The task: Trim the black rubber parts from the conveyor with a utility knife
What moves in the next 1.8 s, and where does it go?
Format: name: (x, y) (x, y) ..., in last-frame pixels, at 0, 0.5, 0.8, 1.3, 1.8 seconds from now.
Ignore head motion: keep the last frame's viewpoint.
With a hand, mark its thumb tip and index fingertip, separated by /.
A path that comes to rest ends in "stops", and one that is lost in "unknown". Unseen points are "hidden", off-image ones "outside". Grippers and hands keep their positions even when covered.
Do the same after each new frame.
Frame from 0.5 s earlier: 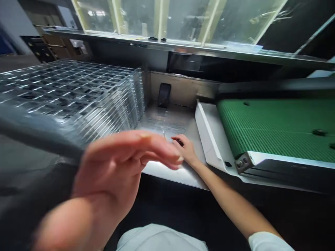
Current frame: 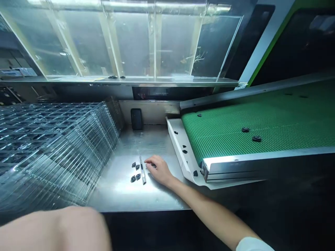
black rubber part: (199, 115) (199, 115) (199, 115) (194, 105) hidden

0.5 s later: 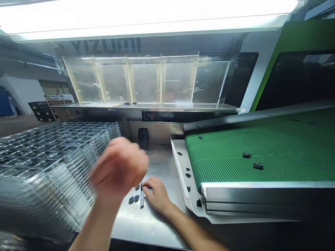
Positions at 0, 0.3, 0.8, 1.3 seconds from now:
black rubber part: (200, 137) (200, 137) (196, 128) hidden

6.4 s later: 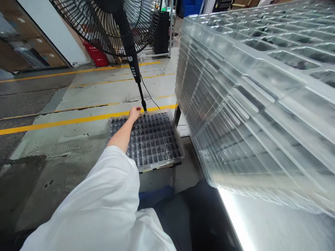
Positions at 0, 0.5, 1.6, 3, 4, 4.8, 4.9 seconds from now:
left hand: (141, 111)/(141, 109) outside unknown

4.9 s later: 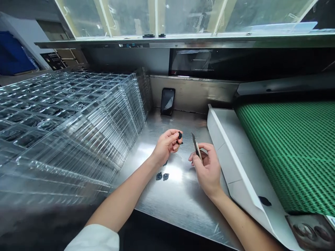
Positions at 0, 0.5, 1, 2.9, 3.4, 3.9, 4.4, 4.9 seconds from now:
silver utility knife: (197, 150) (198, 149) (200, 149) (197, 159) (195, 157) (194, 156) (201, 156) (210, 152)
black rubber part: (180, 135) (189, 140) (191, 141) (189, 143) (189, 142) (188, 142) (189, 141) (184, 150)
black rubber part: hidden hidden hidden (187, 151) (185, 151) (186, 151) (189, 150) (196, 148)
left hand: (182, 133)/(181, 133) (190, 140)/(189, 137) (191, 140)/(190, 139) (190, 145)/(191, 140) (191, 143)/(192, 141) (189, 142)/(190, 140) (188, 140)/(189, 138) (190, 143)/(193, 143)
right hand: (195, 153)/(195, 146) (195, 149)/(192, 154) (195, 150)/(193, 155) (191, 149)/(191, 149) unknown

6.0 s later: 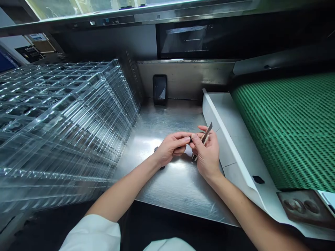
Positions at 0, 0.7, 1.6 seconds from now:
silver utility knife: (203, 141) (190, 138) (189, 137)
black rubber part: (190, 139) (186, 129) (185, 129)
left hand: (191, 138)/(198, 137) (187, 131)/(189, 125) (186, 131)/(189, 124)
right hand: (192, 134)/(198, 128) (190, 137)/(184, 142) (190, 138)/(186, 145)

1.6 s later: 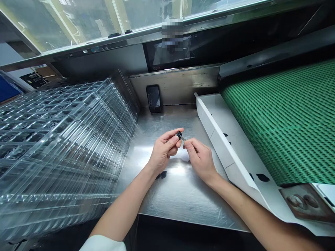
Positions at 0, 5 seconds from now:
silver utility knife: (185, 142) (178, 162)
left hand: (180, 137)/(183, 130) (232, 113)/(221, 114)
right hand: (185, 143)/(183, 150) (174, 164)/(173, 162)

